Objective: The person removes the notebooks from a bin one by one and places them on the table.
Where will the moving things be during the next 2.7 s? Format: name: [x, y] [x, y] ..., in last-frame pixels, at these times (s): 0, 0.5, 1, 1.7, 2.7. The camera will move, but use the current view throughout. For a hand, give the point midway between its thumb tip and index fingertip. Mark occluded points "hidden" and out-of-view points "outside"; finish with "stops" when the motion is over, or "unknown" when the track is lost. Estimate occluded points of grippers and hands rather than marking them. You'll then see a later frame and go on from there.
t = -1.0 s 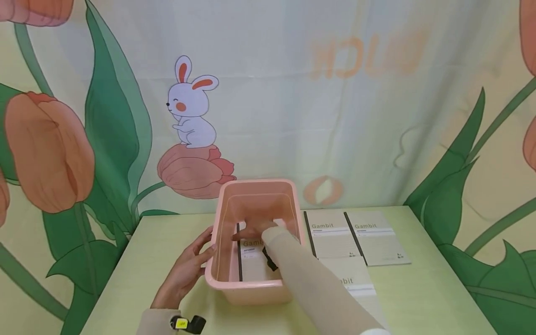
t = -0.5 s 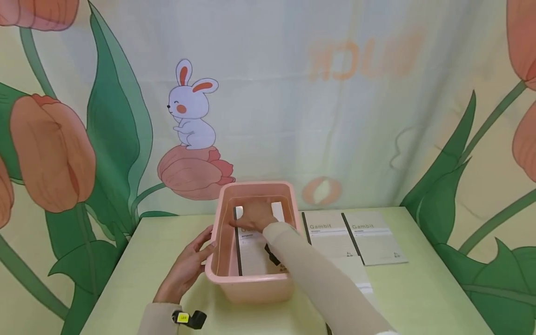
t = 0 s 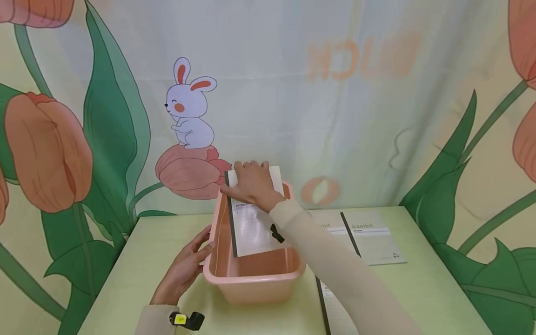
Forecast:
white Gambit notebook with black spine: [258, 211] [263, 181] [332, 192] [401, 263] hidden
right hand: [229, 180] [238, 153] [299, 162] [353, 224] unknown

